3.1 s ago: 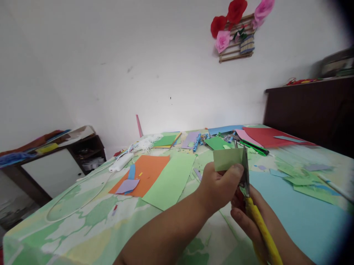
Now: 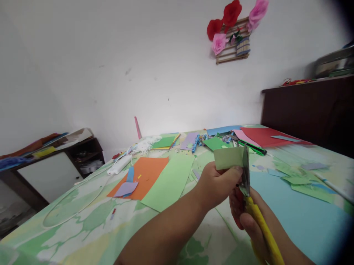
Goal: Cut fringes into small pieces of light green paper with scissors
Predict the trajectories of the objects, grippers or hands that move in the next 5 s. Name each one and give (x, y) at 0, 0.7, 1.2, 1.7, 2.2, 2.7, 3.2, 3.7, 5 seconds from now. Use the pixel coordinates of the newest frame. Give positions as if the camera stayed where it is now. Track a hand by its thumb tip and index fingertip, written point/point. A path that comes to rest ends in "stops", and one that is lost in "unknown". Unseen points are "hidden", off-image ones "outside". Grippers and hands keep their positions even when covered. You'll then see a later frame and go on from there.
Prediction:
left hand: (240, 169)/(236, 182) (236, 169)/(233, 181) (234, 172)/(233, 182) (236, 172)/(234, 182) (237, 169)/(233, 181) (237, 163)/(233, 171) (235, 165)/(230, 181) (234, 164)/(226, 181) (232, 165)/(223, 178)
right hand: (243, 217)/(227, 187) (232, 222)/(229, 194) (238, 226)/(228, 184) unknown

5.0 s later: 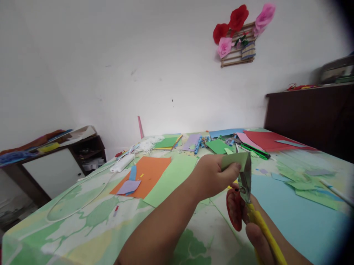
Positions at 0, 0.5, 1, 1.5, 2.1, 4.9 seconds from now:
left hand: (238, 167)/(228, 179) (238, 169)/(228, 178) (237, 171)/(227, 180) (238, 169)/(227, 180) (238, 171)/(223, 178) (243, 168)/(236, 179)
right hand: (254, 229)/(235, 187) (247, 232)/(231, 188) (256, 234)/(232, 189) (254, 224)/(231, 187) (250, 232)/(230, 189) (235, 212)/(233, 188)

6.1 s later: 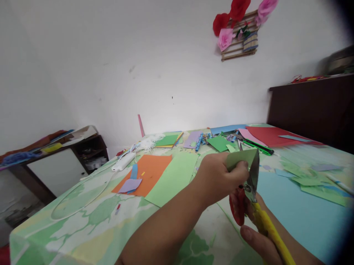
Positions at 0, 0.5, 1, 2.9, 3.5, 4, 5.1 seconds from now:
left hand: (244, 166)/(231, 177) (245, 169)/(231, 178) (245, 165)/(237, 176) (240, 169)/(238, 177) (242, 169)/(241, 179) (240, 168)/(231, 177) (240, 168)/(240, 180)

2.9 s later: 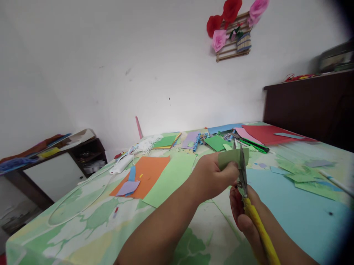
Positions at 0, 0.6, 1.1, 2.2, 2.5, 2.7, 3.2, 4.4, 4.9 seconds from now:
small light green paper strip: (232, 157) (234, 159) (233, 160) (234, 159) (233, 158) (233, 159) (231, 158) (226, 150) (228, 151)
scissors with yellow and red handles: hidden hidden (245, 201) (245, 200) (244, 199) (243, 200) (244, 196) (239, 190) (245, 193)
left hand: (233, 167)/(230, 176) (234, 168)/(234, 178) (233, 166)/(223, 176) (233, 167)/(233, 179) (233, 167)/(230, 177) (233, 168)/(228, 176) (231, 167)/(229, 176) (226, 160)/(225, 170) (231, 159)/(231, 170)

